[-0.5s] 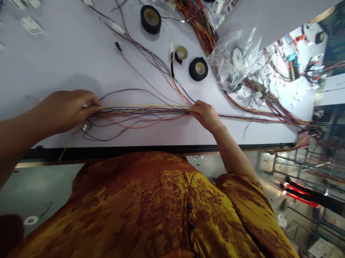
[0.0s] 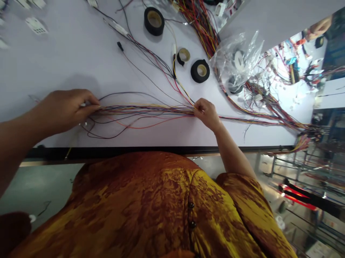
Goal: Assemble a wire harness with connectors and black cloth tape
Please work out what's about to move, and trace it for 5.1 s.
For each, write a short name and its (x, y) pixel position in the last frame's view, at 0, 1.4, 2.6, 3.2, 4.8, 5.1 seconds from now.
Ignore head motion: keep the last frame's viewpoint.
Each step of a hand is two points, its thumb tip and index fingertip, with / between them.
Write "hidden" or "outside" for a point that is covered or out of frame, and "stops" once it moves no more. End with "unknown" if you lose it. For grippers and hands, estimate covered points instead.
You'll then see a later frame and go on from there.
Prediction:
multicoloured wire harness: (177, 111) (181, 112) (159, 105) (160, 106) (187, 111) (188, 113)
left hand: (97, 107)/(97, 106) (167, 109)/(177, 99) (95, 63)/(102, 67) (108, 50)/(106, 61) unknown
right hand: (195, 111)/(196, 111) (198, 63)/(193, 85) (120, 41)/(115, 55) (126, 71)/(124, 82) (214, 99)/(209, 102) (204, 114)/(202, 115)

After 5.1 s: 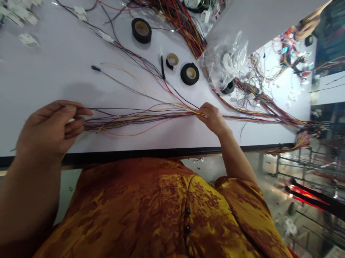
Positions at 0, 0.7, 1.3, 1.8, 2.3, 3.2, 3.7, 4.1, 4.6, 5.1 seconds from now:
multicoloured wire harness: (178, 115) (169, 117) (156, 116) (164, 115) (159, 116) (163, 116) (162, 117) (165, 116) (166, 117) (156, 117)
right hand: (196, 115)/(195, 117) (186, 124)/(189, 127) (178, 115)/(175, 114) (181, 111)/(181, 113) (173, 112)/(173, 115) (170, 107)/(172, 110) (168, 109)/(170, 110) (181, 94)/(176, 104) (178, 103)/(179, 107) (170, 110)/(171, 111)

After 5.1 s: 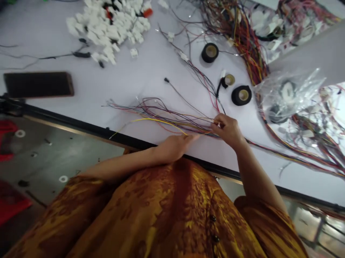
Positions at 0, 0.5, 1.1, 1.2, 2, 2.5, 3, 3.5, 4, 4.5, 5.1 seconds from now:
multicoloured wire harness: (199, 128) (200, 127) (203, 127) (204, 128) (201, 122) (202, 118) (203, 117) (206, 117) (207, 119) (209, 118) (210, 119)
small white connector: hidden hidden hidden hidden hidden (160, 75) (161, 75) (161, 75) (167, 81) (165, 81) (166, 84)
left hand: (185, 145)/(196, 138) (188, 143)/(200, 136) (190, 133)/(203, 126) (185, 125)/(196, 117) (151, 103)/(158, 103) (164, 73)/(162, 71) (163, 72)/(166, 71) (164, 75)/(164, 74) (168, 78)/(168, 81) (167, 73)/(165, 84) (170, 78)/(164, 86)
right hand: (213, 125)/(215, 126) (212, 120)/(212, 119) (205, 127)/(206, 130) (218, 124)/(217, 129) (182, 75)/(181, 85) (169, 76)/(170, 82) (169, 79)/(171, 84) (170, 79)/(172, 83) (171, 80)/(172, 84) (170, 78)/(173, 87) (169, 86)/(172, 91)

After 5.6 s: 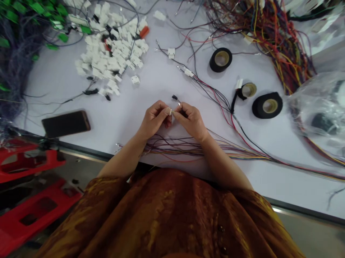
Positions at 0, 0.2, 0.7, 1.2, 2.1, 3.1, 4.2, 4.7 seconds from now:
multicoloured wire harness: (222, 150) (221, 151) (221, 150) (222, 151) (223, 151) (230, 155) (228, 204) (228, 204)
small white connector: (170, 113) (170, 112) (171, 112) (169, 111) (173, 117) hidden (160, 117) (160, 117)
left hand: (172, 109)/(169, 114) (171, 108)/(167, 114) (173, 110)/(170, 113) (171, 104)/(170, 111) (173, 113)/(172, 116) (166, 108)/(160, 112) unknown
right hand: (174, 113)/(178, 118) (173, 114)/(176, 118) (170, 115)/(173, 120) (173, 116)/(177, 120) (175, 120)/(178, 123) (191, 123)/(187, 126) unknown

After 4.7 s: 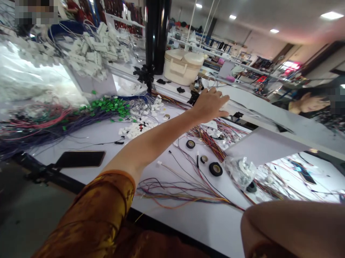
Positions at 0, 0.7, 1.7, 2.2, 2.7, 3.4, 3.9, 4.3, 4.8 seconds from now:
multicoloured wire harness: (199, 195) (201, 195) (198, 193) (185, 185) (197, 192) (200, 197) (201, 199) (201, 201) (202, 202)
small white connector: (159, 163) (159, 163) (159, 163) (159, 163) (160, 162) (162, 160) (166, 158) (166, 161) (166, 165)
large white connector block: hidden (203, 229) (192, 219) hidden hidden (231, 189) stops
left hand: (226, 112)/(225, 103) (219, 214)/(217, 219) (200, 209)/(197, 204) unknown

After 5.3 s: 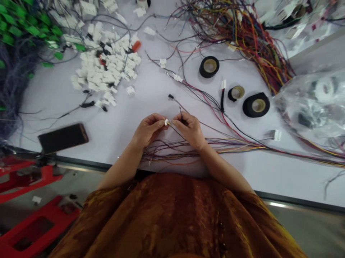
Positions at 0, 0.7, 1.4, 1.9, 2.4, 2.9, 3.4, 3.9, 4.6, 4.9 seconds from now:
multicoloured wire harness: (222, 145) (221, 144) (221, 144) (219, 143) (218, 144) (220, 144) (222, 142) (223, 140) stops
left hand: (166, 122)/(163, 122) (166, 120)/(162, 121) (168, 124)/(166, 122) (166, 122)/(164, 123) (164, 120)/(161, 121) (167, 123)/(164, 123) (166, 118)/(161, 123) (163, 107)/(163, 114) (162, 105)/(161, 106) (161, 106)/(156, 113)
right hand: (172, 120)/(175, 125) (171, 122)/(175, 126) (171, 123)/(175, 128) (168, 124)/(168, 125) (171, 126)/(172, 129) (170, 126)/(171, 130) (176, 108)/(176, 106) (172, 103)/(172, 105) (167, 110)/(168, 114) (164, 118)/(165, 116)

